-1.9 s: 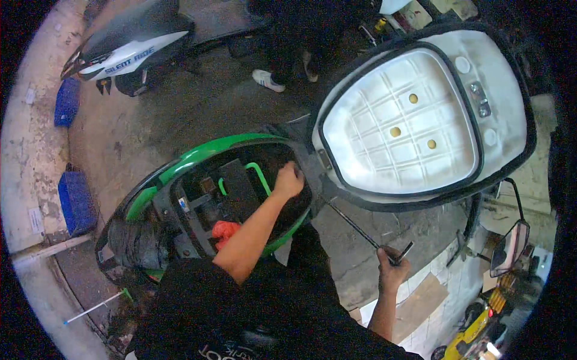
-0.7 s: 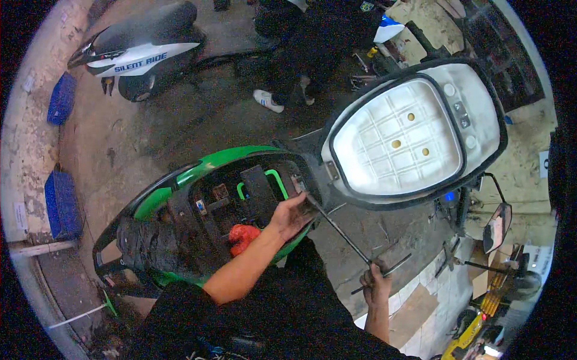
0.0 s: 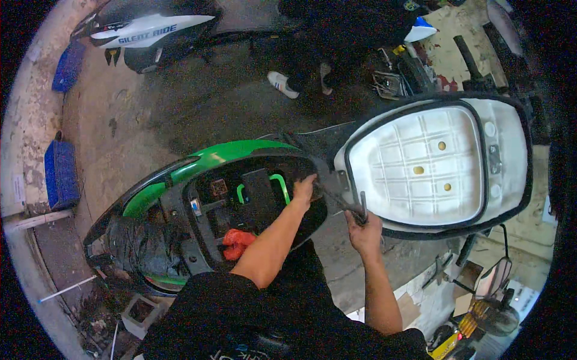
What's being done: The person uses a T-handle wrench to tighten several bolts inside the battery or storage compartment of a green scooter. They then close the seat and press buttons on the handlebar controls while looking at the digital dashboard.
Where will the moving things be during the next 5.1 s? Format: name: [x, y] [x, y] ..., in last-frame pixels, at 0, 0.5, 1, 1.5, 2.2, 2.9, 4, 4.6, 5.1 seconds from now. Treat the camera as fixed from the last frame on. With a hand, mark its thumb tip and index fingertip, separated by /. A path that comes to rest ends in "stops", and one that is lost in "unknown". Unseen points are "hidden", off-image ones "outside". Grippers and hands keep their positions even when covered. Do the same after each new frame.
metal T-handle wrench: [343, 203] [343, 189] [347, 192] [353, 194] [377, 232] [362, 245] [358, 235] [344, 204] [345, 204]
left hand: [314, 173]/[316, 174] [313, 170]/[309, 175] [315, 169]/[304, 174] [341, 197]/[336, 176] [301, 171]/[294, 168] [306, 199]/[310, 199] [316, 188]/[320, 190] [309, 176]/[304, 178] [312, 173]/[304, 177]
right hand: [349, 213]/[355, 210] [351, 195]/[355, 192] [351, 199]/[355, 195] [350, 186]/[349, 187] [382, 238]/[382, 236] [379, 268]/[381, 264] [376, 256]/[376, 251] [349, 215]/[354, 214] [352, 212]/[356, 210]

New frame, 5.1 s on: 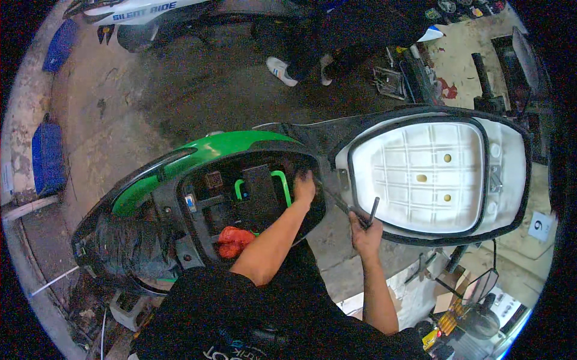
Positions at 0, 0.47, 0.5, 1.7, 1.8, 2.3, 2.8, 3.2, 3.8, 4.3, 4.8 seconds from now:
metal T-handle wrench: [343, 203] [344, 197] [344, 196] [354, 177] [351, 178] [351, 166] [360, 173] [356, 166] [358, 160] [350, 163] [351, 171]
left hand: [310, 169]/[300, 171] [309, 169]/[298, 169] [310, 170]/[298, 170] [346, 169]/[347, 162] [347, 174]/[347, 168] [343, 168]/[343, 160] [345, 170]/[344, 165] [346, 166]/[346, 159] [338, 165]/[336, 153] [333, 167]/[330, 160] [331, 166]/[329, 161]
right hand: [352, 214]/[355, 211] [350, 205]/[354, 202] [351, 203]/[354, 201] [373, 191]/[352, 171] [367, 194]/[344, 179] [350, 184]/[363, 167] [366, 178]/[376, 171] [366, 177]/[374, 183] [376, 157]/[381, 170] [360, 174]/[364, 167] [377, 179]/[364, 154]

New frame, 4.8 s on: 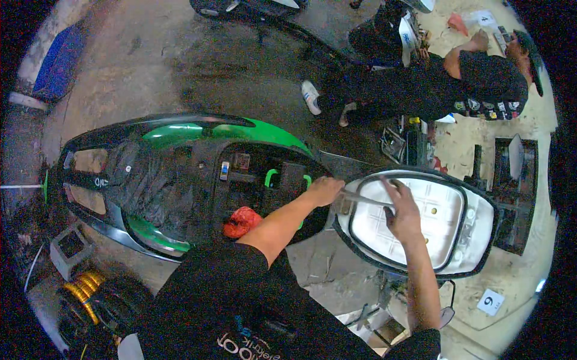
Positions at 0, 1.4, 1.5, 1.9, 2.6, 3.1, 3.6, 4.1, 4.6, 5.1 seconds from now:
metal T-handle wrench: [362, 199] [365, 205] [363, 199] [362, 194] [360, 197] [354, 192] [354, 191] [358, 187] [356, 194] [356, 188]
left hand: [340, 192]/[340, 187] [342, 194]/[340, 189] [343, 195]/[340, 190] [340, 194]/[340, 182] [223, 163]/[237, 153] [218, 175]/[238, 153] [220, 171]/[237, 153] [226, 165]/[241, 151] [249, 194]/[261, 166] [249, 231]/[252, 212]
right hand: [387, 208]/[386, 186] [377, 201]/[378, 210] [383, 201]/[382, 214] [376, 189]/[372, 198] [357, 188]/[359, 185] [352, 188]/[363, 190] [349, 183]/[361, 187] [352, 182]/[361, 183] [344, 186]/[359, 187] [345, 183]/[357, 185]

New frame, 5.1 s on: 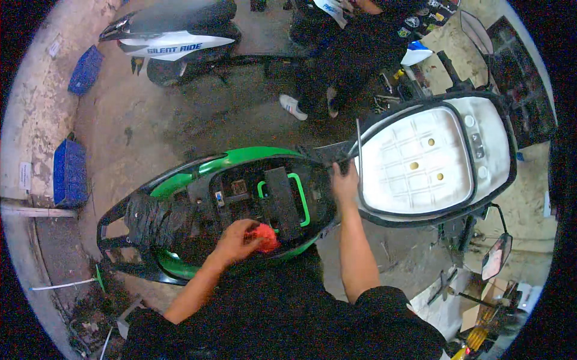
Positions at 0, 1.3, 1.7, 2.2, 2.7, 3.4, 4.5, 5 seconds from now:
metal T-handle wrench: [348, 162] [373, 209] [386, 259] [386, 252] [382, 263] [382, 249] [380, 250] [372, 257]
left hand: [260, 241]/[256, 224] [295, 230]/[295, 224] [314, 198]/[313, 198] [310, 202]/[312, 198] [319, 202]/[318, 194] [329, 204]/[336, 204] [330, 221]/[332, 222] [325, 229]/[328, 232]
right hand: [334, 163]/[349, 160] [364, 210]/[371, 207] [391, 265]/[396, 262] [387, 253]/[392, 252] [387, 265]/[390, 265] [391, 257]/[398, 253] [393, 255]/[398, 251] [383, 263]/[390, 259]

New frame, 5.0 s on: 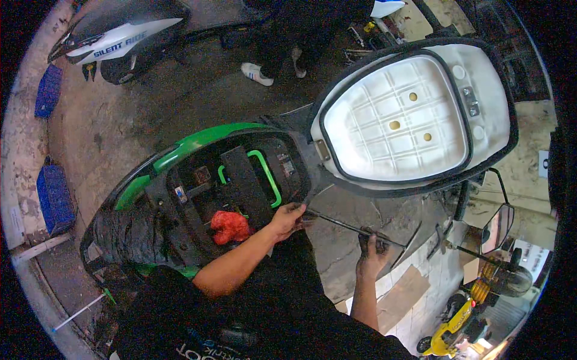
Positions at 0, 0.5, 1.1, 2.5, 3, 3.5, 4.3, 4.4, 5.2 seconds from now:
metal T-handle wrench: [359, 231] [348, 203] [339, 191] [353, 198] [348, 190] [357, 198] [350, 192] [349, 191] [348, 170]
left hand: [303, 204]/[308, 207] [303, 186]/[306, 188] [309, 194]/[309, 199] [335, 191]/[333, 184] [338, 195]/[338, 189] [341, 201]/[338, 195] [338, 197]/[333, 191] [337, 195]/[330, 188] [342, 171]/[339, 169]
right hand: [371, 237]/[379, 231] [344, 206]/[352, 202] [333, 190]/[343, 186] [355, 206]/[376, 192] [336, 190]/[335, 190] [344, 188]/[341, 196] [364, 204]/[364, 178] [358, 203]/[353, 185] [356, 180]/[361, 174]

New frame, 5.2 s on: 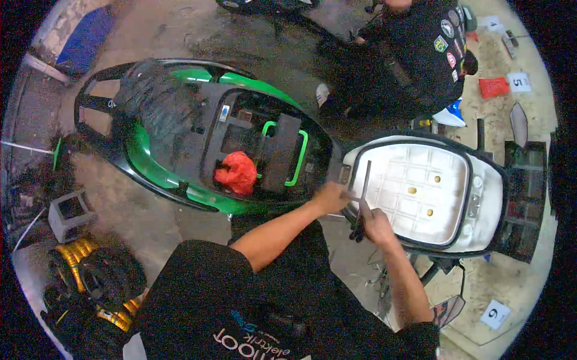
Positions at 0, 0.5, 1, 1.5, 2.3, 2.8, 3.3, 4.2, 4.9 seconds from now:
metal T-handle wrench: [358, 200] [358, 212] [348, 211] [328, 212] [338, 185] [315, 191] [341, 200] [321, 219] [315, 202]
left hand: [350, 199]/[347, 196] [348, 206]/[348, 197] [333, 218]/[337, 187] [355, 219]/[352, 205] [338, 160]/[330, 154] [334, 228]/[329, 221] [328, 218]/[334, 214] [319, 241]/[314, 238] [350, 236]/[344, 220]
right hand: [363, 209]/[366, 209] [363, 195]/[363, 206] [359, 194]/[365, 194] [300, 225]/[298, 213] [347, 197]/[349, 213] [330, 213]/[330, 204] [362, 177]/[363, 179] [343, 194]/[338, 172] [300, 218]/[297, 206]

